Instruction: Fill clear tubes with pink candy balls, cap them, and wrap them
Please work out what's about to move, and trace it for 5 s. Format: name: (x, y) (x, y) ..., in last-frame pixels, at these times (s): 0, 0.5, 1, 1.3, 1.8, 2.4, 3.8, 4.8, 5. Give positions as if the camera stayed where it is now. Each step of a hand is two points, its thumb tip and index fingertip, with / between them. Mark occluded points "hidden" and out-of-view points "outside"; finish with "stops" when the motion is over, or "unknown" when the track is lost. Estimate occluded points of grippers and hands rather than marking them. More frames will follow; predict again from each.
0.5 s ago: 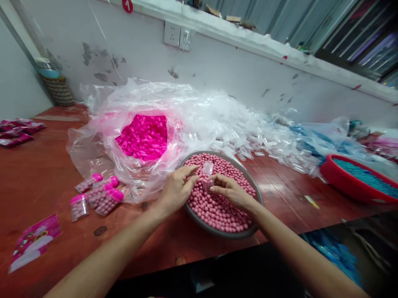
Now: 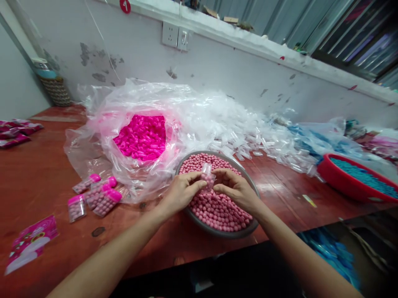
clear candy tube: (208, 181) (186, 186) (146, 195) (132, 196) (138, 175) (173, 194) (180, 200) (87, 186) (82, 195)
pink tube cap: hidden hidden hidden hidden (152, 168) (185, 185) (183, 189) (97, 181) (93, 189)
left hand: (206, 182)/(212, 183) (182, 190)/(187, 184) (137, 197)/(144, 185) (124, 197)/(131, 188) (129, 178)/(135, 173) (168, 198)/(176, 188) (174, 199)/(180, 191) (90, 193)/(88, 187) (85, 194)/(85, 187)
right hand: (215, 188)/(212, 176) (213, 164)/(209, 163) (154, 152)/(153, 154) (148, 154)/(148, 154) (144, 174)/(144, 167) (185, 190)/(178, 184) (181, 216)/(183, 183) (215, 170)/(198, 166) (208, 173)/(201, 170)

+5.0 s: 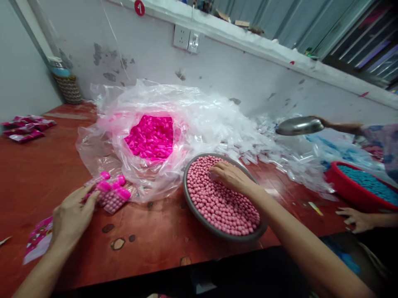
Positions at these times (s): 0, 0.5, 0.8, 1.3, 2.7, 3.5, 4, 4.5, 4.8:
clear candy tube: (214, 175) (219, 186) (218, 182) (222, 183) (131, 195) (138, 197) (146, 208) (152, 219) (146, 225)
pink tube cap: hidden hidden hidden hidden hidden (144, 192) (154, 203) (160, 215) (154, 222)
left hand: (98, 191)/(97, 184) (166, 187)/(167, 175) (211, 185)/(213, 172) (221, 186)/(226, 182) (110, 187)/(134, 187) (134, 200)/(141, 191) (143, 210)/(152, 201) (145, 222)/(155, 211) (142, 229)/(152, 220)
right hand: (216, 176)/(209, 173) (224, 182)/(221, 186) (221, 186)/(220, 183) (229, 188)/(224, 175) (160, 150)/(160, 152) (138, 197)/(137, 196) (151, 213)/(142, 204) (151, 214)/(146, 208) (143, 225)/(141, 219)

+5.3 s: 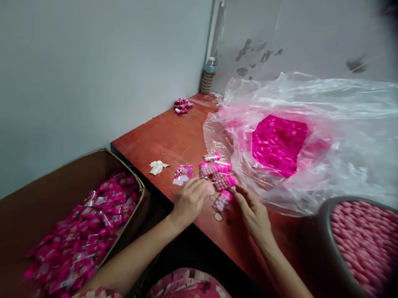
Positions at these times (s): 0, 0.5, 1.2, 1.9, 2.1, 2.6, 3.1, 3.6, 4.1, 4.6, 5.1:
clear candy tube: (221, 202) (222, 203) (222, 204) (222, 204) (222, 204) (226, 200) (237, 214) (214, 217) (220, 237) (222, 235) (225, 229)
pink tube cap: (227, 195) (227, 196) (227, 197) (227, 197) (227, 197) (226, 194) (236, 202) (214, 207) (219, 225) (221, 224) (224, 221)
pink printed wrapper sleeve: hidden hidden (188, 173) (229, 235) (226, 237) (214, 247) (199, 244) (190, 232) (197, 211) (211, 214) (220, 214)
left hand: (210, 194)/(212, 181) (158, 169)/(158, 165) (189, 180)/(192, 172) (223, 237)/(225, 228) (228, 241)/(230, 242) (220, 249)/(218, 250) (208, 237)/(205, 239) (189, 230)/(195, 233) (197, 207)/(199, 211) (212, 212)/(213, 217) (227, 223)/(226, 227)
right hand: (236, 194)/(235, 184) (230, 210)/(230, 198) (230, 209)/(234, 196) (237, 238)/(236, 217) (235, 239)/(233, 217) (220, 205)/(233, 200) (233, 218)/(230, 214) (204, 217)/(203, 226) (217, 240)/(215, 234) (222, 238)/(220, 236) (224, 237)/(223, 239)

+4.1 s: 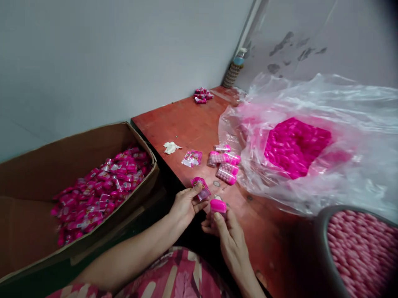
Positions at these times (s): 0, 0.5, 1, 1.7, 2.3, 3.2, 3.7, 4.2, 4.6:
clear candy tube: (218, 158) (218, 158) (218, 158) (218, 158) (218, 158) (210, 169) (211, 169) (212, 169) (206, 165)
clear candy tube: (217, 214) (219, 214) (222, 210) (221, 206) (209, 200) hidden hidden hidden hidden
pink tube cap: (226, 158) (226, 158) (226, 158) (226, 158) (226, 158) (226, 158) (226, 158) (226, 158) (206, 161)
candy tube with pink cap: (226, 175) (226, 175) (226, 175) (226, 175) (226, 175) (233, 202) (241, 203) stops
pink printed wrapper sleeve: (201, 189) (214, 192) (222, 194) (225, 196) (208, 195) hidden hidden hidden hidden
pink printed wrapper sleeve: hidden hidden hidden hidden hidden (196, 157) (203, 159) (193, 194) (180, 187)
left hand: (202, 184)/(202, 189) (215, 190)/(214, 196) (227, 201)/(225, 205) (231, 206)/(228, 212) (220, 208)/(220, 213) (195, 159)/(196, 153) (198, 163)/(202, 157) (196, 194)/(197, 199) (183, 184)/(183, 186)
right hand: (216, 213)/(214, 210) (220, 213)/(218, 213) (221, 214)/(220, 216) (228, 216)/(221, 215) (216, 206)/(218, 212) (219, 183)/(212, 172) (209, 161)/(210, 153) (204, 183)/(205, 179) (203, 165)/(212, 166)

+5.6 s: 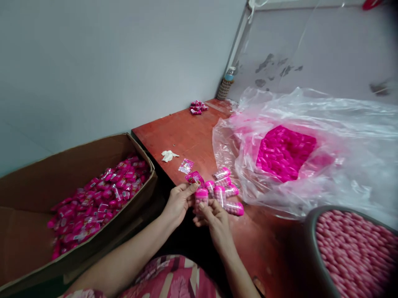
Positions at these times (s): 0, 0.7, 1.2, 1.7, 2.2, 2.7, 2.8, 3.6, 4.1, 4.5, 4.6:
clear candy tube: (201, 201) (209, 205) (208, 205) (206, 207) (205, 209) (192, 202) (159, 179) hidden hidden hidden hidden
pink tube cap: (201, 194) (210, 195) (209, 196) (205, 197) (203, 200) hidden hidden hidden hidden hidden hidden
pink printed wrapper sleeve: (195, 180) (205, 182) (204, 185) (198, 185) (197, 190) (187, 196) (155, 176) hidden hidden hidden hidden
pink printed wrapper sleeve: (186, 166) (186, 166) (186, 166) (186, 166) (186, 166) (186, 166) (186, 166) (191, 167) (199, 197) (193, 204) (192, 203)
left hand: (198, 184)/(198, 187) (212, 194)/(209, 200) (208, 198)/(208, 205) (202, 194)/(205, 198) (204, 199)/(203, 206) (192, 202)/(194, 209) (160, 183)/(168, 186) (189, 171)/(191, 165) (197, 192)/(203, 195) (194, 201)/(191, 206) (193, 198)/(189, 203)
right hand: (201, 203)/(201, 205) (210, 205)/(208, 209) (211, 208)/(209, 208) (209, 215)/(208, 209) (206, 218)/(207, 210) (196, 213)/(201, 211) (196, 214)/(200, 209) (214, 201)/(213, 199) (207, 193)/(208, 186) (225, 202)/(228, 201) (224, 198)/(231, 200)

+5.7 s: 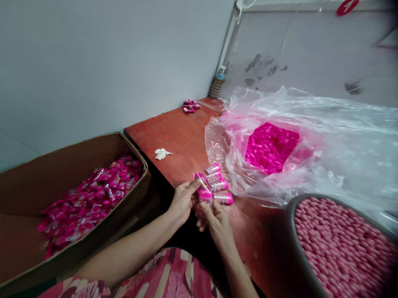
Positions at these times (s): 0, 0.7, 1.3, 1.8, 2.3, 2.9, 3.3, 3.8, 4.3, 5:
candy tube with pink cap: (213, 169) (213, 169) (213, 169) (213, 169) (204, 153) (198, 134) stops
candy tube with pink cap: (203, 185) (203, 185) (203, 185) (203, 185) (192, 168) (184, 147) stops
candy tube with pink cap: (223, 199) (223, 199) (223, 199) (218, 188) (213, 180) (203, 151) (204, 148) hidden hidden hidden
candy tube with pink cap: (215, 177) (215, 177) (215, 177) (215, 177) (203, 160) (191, 142) stops
pink printed wrapper sleeve: (201, 182) (214, 188) (210, 192) hidden hidden hidden hidden hidden hidden hidden
clear plastic bag of pink caps: (271, 148) (271, 148) (271, 148) (271, 148) (271, 148) (271, 148) (271, 148) (258, 151) (266, 148) (317, 145)
left hand: (200, 180)/(201, 186) (221, 200)/(216, 205) (221, 209)/(218, 215) (191, 176)/(189, 166) (191, 167)/(190, 159) (192, 170)/(189, 159) (262, 137)/(246, 113) (237, 125)/(227, 116) (272, 123)/(273, 112) (331, 110)/(389, 66)
right hand: (203, 203)/(202, 207) (212, 207)/(212, 212) (217, 207)/(218, 210) (205, 193)/(222, 178) (192, 170)/(201, 158) (202, 137)/(207, 133) (277, 120)/(286, 103) (261, 121)/(258, 105) (295, 101)/(291, 95) outside

